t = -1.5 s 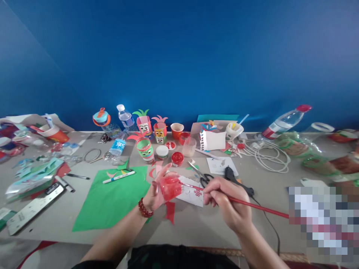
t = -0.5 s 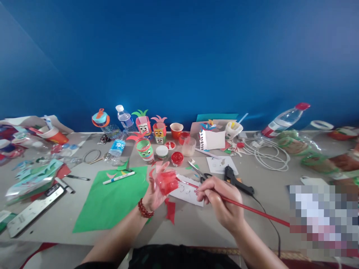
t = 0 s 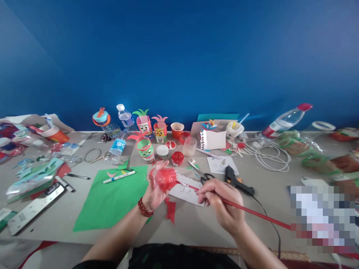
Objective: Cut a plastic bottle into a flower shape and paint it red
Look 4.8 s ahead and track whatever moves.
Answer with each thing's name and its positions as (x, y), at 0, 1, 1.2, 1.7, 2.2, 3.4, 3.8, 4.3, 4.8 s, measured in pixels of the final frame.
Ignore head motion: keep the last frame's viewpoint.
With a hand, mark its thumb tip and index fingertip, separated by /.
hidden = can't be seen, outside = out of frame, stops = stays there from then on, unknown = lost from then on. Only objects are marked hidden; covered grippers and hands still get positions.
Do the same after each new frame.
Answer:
red-painted plastic bottle piece: (165, 179) (162, 174) (162, 173) (163, 172) (163, 172) (162, 171) (162, 171) (163, 174) (164, 176)
long red paintbrush: (228, 202) (219, 205) (216, 209) (214, 208) (214, 210) (212, 212) (213, 213) (215, 212) (219, 208)
left hand: (151, 174)/(165, 161) (150, 167)/(165, 160) (150, 167)/(166, 161) (150, 167)/(166, 162) (149, 167)/(166, 164) (150, 167)/(166, 167) (149, 167)/(165, 167) stops
right hand: (208, 188)/(200, 196) (199, 191)/(192, 196) (197, 195)/(190, 198) (197, 194)/(189, 197) (196, 194)/(188, 197) (194, 195)/(187, 199) (195, 195)/(187, 198) (198, 195)/(190, 199) (201, 192)/(192, 196)

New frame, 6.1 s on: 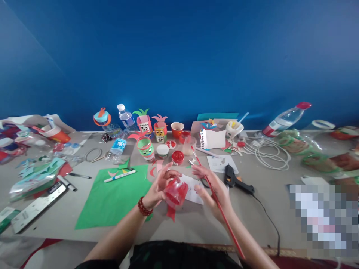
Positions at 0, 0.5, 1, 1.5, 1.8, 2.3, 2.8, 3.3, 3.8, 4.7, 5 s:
red-painted plastic bottle piece: (176, 192) (177, 189) (179, 177) (173, 177) (173, 178) (168, 176) (169, 179) stops
long red paintbrush: (214, 196) (197, 195) (206, 193) (196, 195) (195, 194) (230, 191) (226, 197) (222, 195) (221, 194) (227, 199) (222, 201)
left hand: (166, 194)/(172, 163) (173, 210)/(168, 163) (164, 185)/(169, 162) (162, 182)/(169, 164) (158, 180)/(174, 168) (151, 170)/(171, 168) (153, 170)/(174, 170) (154, 172)/(176, 173) (153, 172)/(175, 173) (155, 171)/(175, 174) (156, 170)/(175, 173)
right hand: (195, 185)/(193, 168) (180, 200)/(181, 168) (186, 187)/(198, 164) (175, 192)/(191, 166) (174, 191)/(190, 166) (216, 181)/(207, 176) (210, 188)/(201, 191) (201, 187)/(192, 189) (200, 187)/(191, 190) (209, 190)/(199, 190) (202, 193)/(192, 194)

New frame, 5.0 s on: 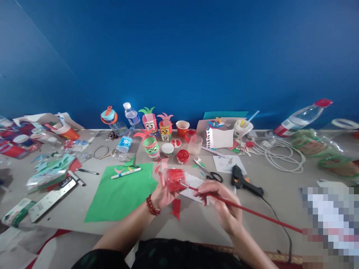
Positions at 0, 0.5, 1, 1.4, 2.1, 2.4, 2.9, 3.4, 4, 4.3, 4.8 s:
long red paintbrush: (231, 203) (232, 202) (231, 205) (228, 209) (220, 214) (219, 219) (222, 218) (222, 217) (223, 222) (217, 218) (218, 214)
right hand: (209, 194)/(200, 195) (213, 194)/(203, 196) (213, 195)/(202, 196) (209, 199)/(199, 201) (204, 201)/(192, 198) (204, 205)/(191, 205) (205, 206)/(193, 203) (207, 205)/(194, 202) (208, 208)/(195, 204) (202, 204)/(190, 201) (205, 202)/(193, 200)

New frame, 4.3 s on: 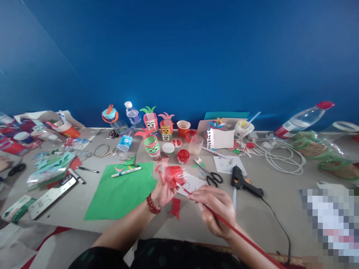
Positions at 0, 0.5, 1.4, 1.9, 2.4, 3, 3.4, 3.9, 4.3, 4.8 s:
long red paintbrush: (218, 217) (219, 214) (221, 210) (227, 206) (233, 204) (233, 199) (237, 192) (235, 185) (234, 189) (234, 197)
right hand: (203, 204)/(191, 200) (205, 202)/(194, 200) (207, 202)/(197, 197) (210, 196)/(200, 195) (212, 193)/(201, 193) (212, 190)/(201, 194) (214, 187)/(205, 190) (212, 184)/(204, 187) (209, 185)/(202, 191) (210, 190)/(204, 197)

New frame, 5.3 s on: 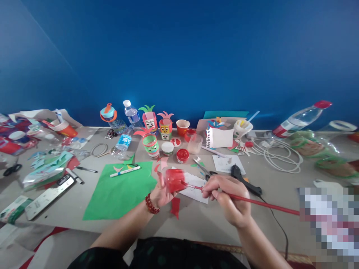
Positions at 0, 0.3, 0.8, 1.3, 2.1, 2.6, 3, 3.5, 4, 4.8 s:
red-painted plastic bottle piece: (175, 180) (175, 180) (174, 179) (172, 177) (171, 176) stops
long red paintbrush: (238, 198) (239, 200) (238, 200) (232, 207) (228, 213) (226, 214) (217, 212) (218, 208) (221, 210) (218, 220)
left hand: (160, 169)/(180, 171) (160, 169)/(179, 171) (161, 168)/(179, 170) (159, 167)/(179, 170) (160, 165)/(178, 171) (163, 165)/(178, 169) (164, 166)/(176, 165) stops
right hand: (214, 189)/(207, 196) (214, 190)/(207, 197) (215, 191)/(208, 199) (214, 196)/(204, 202) (210, 201)/(199, 201) (210, 204)/(198, 202) (203, 204)/(191, 201) (204, 199)/(192, 198) (208, 200)/(196, 199) (205, 205)/(194, 203)

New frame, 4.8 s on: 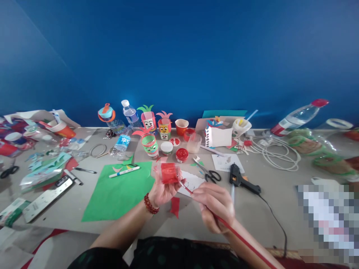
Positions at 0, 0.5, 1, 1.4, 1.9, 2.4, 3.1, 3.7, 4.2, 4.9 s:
long red paintbrush: (218, 219) (217, 223) (216, 220) (224, 215) (225, 214) (227, 217) (230, 220) (226, 217) (227, 215) (232, 218)
right hand: (205, 204)/(194, 203) (202, 206)/(192, 203) (204, 205)/(192, 202) (211, 202)/(199, 198) (210, 200)/(200, 200) (212, 203)/(202, 205) (215, 203)/(203, 204) stops

